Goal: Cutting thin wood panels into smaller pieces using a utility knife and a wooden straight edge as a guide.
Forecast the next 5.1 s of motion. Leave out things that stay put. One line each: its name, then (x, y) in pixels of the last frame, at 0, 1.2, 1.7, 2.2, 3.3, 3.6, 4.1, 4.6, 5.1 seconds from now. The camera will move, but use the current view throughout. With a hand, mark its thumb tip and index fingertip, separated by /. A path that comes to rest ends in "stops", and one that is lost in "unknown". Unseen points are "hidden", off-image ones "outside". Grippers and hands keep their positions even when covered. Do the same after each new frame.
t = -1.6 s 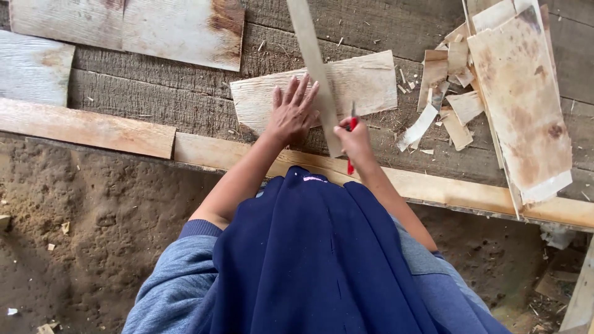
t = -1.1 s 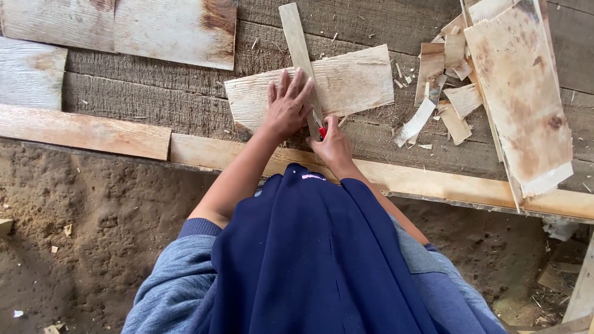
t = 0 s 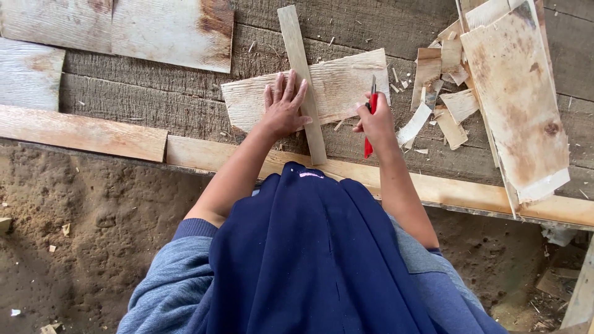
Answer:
red utility knife: (371, 119) (332, 115) (326, 107) (375, 81) (391, 91) stops
right hand: (358, 104)/(365, 95) (314, 102)/(329, 96) (316, 101)/(323, 87) (363, 65)/(378, 60) (377, 87)/(392, 82) stops

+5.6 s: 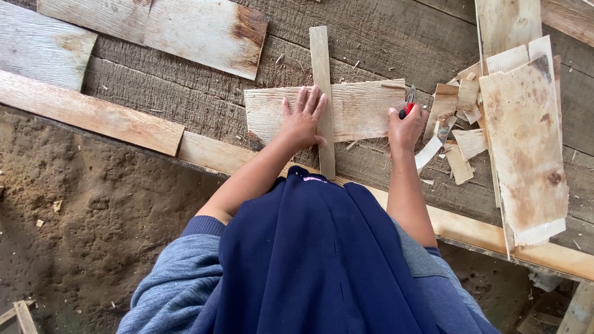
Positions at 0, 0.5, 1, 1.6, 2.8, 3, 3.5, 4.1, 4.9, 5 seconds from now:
red utility knife: (404, 119) (403, 118) (405, 114) (339, 113) (335, 162) (339, 163) (331, 109) (330, 109) (330, 163) (333, 165)
right hand: (385, 112)/(403, 111) (385, 112)/(404, 112) (391, 115)/(407, 106) (329, 114)/(340, 109) (328, 169)/(339, 163) (332, 169)/(345, 166) (321, 112)/(333, 109) (323, 112)/(334, 107) (326, 172)/(335, 168) (327, 173)/(339, 170)

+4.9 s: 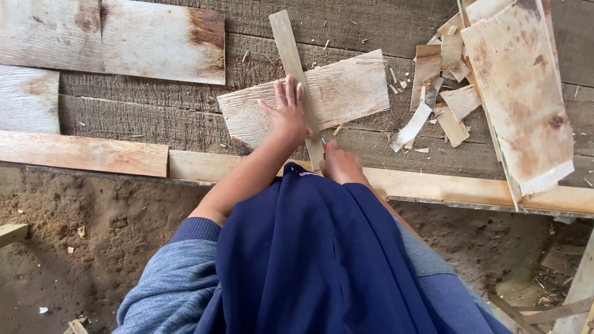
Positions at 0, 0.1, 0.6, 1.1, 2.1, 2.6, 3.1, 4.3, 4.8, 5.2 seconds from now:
red utility knife: (326, 150) (330, 152) (315, 81) (319, 97) (340, 145) (312, 80) (320, 119) (400, 100) (422, 127) (422, 127)
wooden straight edge: (299, 91) (300, 91) (301, 89) (301, 88) (303, 92) (301, 90) (302, 90) (303, 97) (308, 101) (308, 101)
pale ridged wood panel: (304, 100) (304, 100) (304, 100) (304, 100) (304, 100) (304, 100) (304, 100) (263, 121) (259, 129) (259, 129)
short pale wood panel piece: hidden hidden hidden hidden hidden hidden hidden (353, 101) (353, 100) (370, 125)
left hand: (308, 133)/(299, 86) (310, 134)/(300, 86) (311, 137)/(303, 90) (311, 137)/(304, 91) (310, 139)/(301, 92) (309, 137)/(303, 93) (309, 136)/(303, 88) (311, 132)/(303, 82) (313, 124)/(309, 90) (307, 87)/(295, 59)
right hand: (322, 160)/(332, 155) (324, 161)/(335, 156) (311, 101)/(321, 95) (316, 115)/(325, 110) (329, 158)/(340, 157) (309, 103)/(319, 96) (321, 135)/(328, 131) (385, 84)/(395, 78) (346, 87)/(351, 80) (319, 67)/(322, 58)

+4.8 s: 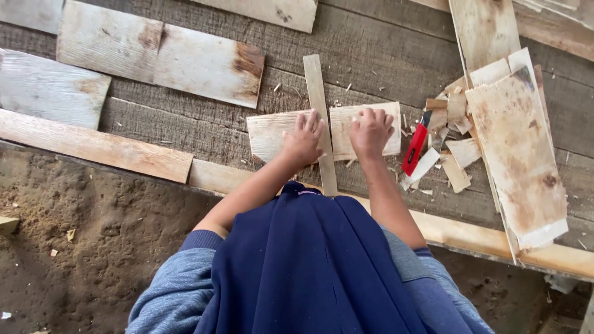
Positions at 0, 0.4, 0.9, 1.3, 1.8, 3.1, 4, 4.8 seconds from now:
wooden straight edge: (321, 125) (321, 125) (321, 125) (321, 125) (321, 125) (399, 79) (423, 81) (423, 81)
pale ridged wood panel: (281, 135) (281, 135) (281, 135) (281, 135) (281, 135) (281, 135) (322, 123) (324, 95)
short pale wood panel piece: (366, 131) (380, 151) (380, 151) (380, 151) (380, 151) (380, 151) (376, 110) (373, 133)
wood panel with black-stained corner: (260, 7) (260, 7) (260, 7) outside (310, 23) (307, 86) (312, 82) (335, 119)
left hand: (323, 153)/(321, 122) (321, 119)/(312, 94) (316, 101)/(298, 71) (321, 95)/(300, 65) (323, 90)/(329, 72) (286, 65)/(281, 74) (289, 66)/(284, 76) (320, 105)/(313, 116)
right hand: (356, 123)/(361, 116) (333, 103)/(336, 95) (322, 67)/(329, 59) (327, 51)/(331, 48) (399, 80)/(404, 74) (380, 123)/(396, 105) (324, 125)/(325, 123) (381, 85)/(385, 86)

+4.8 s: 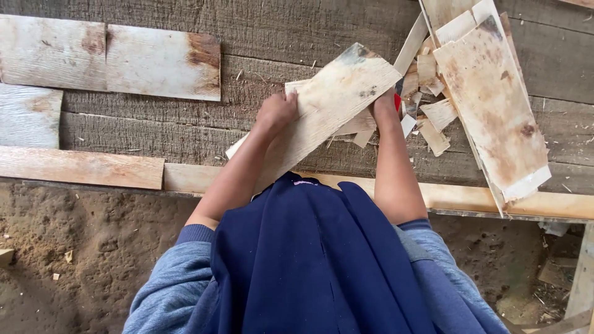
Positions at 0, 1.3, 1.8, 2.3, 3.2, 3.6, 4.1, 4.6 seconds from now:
red utility knife: (397, 100) (397, 100) (397, 100) (402, 108) (352, 128) (282, 140) (278, 144) (332, 113)
wooden straight edge: (405, 58) (392, 55) (285, 89) (301, 103) (295, 105) (278, 100) (272, 100) (280, 99)
pale ridged wood panel: (302, 89) (351, 31) stops
short pale wood panel piece: (357, 122) (318, 34) stops
wood panel with black-stained corner: (314, 116) (288, 111) (292, 108) (294, 106) (286, 105) (290, 103) stops
left hand: (300, 98)/(296, 109) (281, 94)/(279, 79) (279, 111)/(277, 86) (322, 121)/(324, 95) (272, 121)/(282, 86) (274, 123)/(280, 91) (292, 122)/(286, 91) (300, 127)/(288, 89)
right hand: (362, 67)/(366, 68) (394, 103)/(395, 100) (295, 130)/(307, 112) (369, 115)/(376, 107) (318, 123)/(325, 112) (290, 144)/(305, 108) (292, 148)/(305, 111) (333, 109)/(336, 107)

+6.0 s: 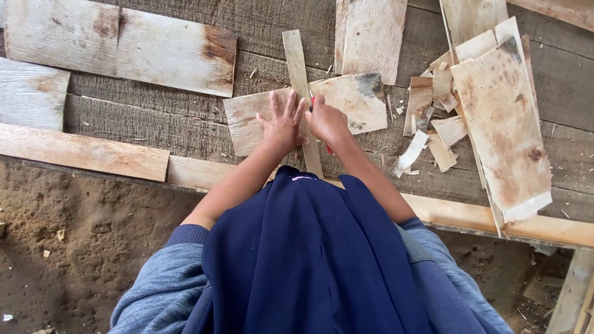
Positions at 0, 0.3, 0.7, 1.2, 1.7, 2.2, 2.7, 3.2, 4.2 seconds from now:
red utility knife: (319, 123) (321, 143) (320, 159) (317, 117) (317, 121) (323, 155) (328, 145) (314, 106) (321, 149)
right hand: (306, 113)/(319, 106) (312, 141)/(323, 137) (312, 166)/(326, 165) (305, 111)/(317, 106) (305, 111)/(316, 106) (315, 155)/(325, 151) (319, 143)/(332, 141) (306, 107)/(317, 105) (314, 153)/(326, 153)

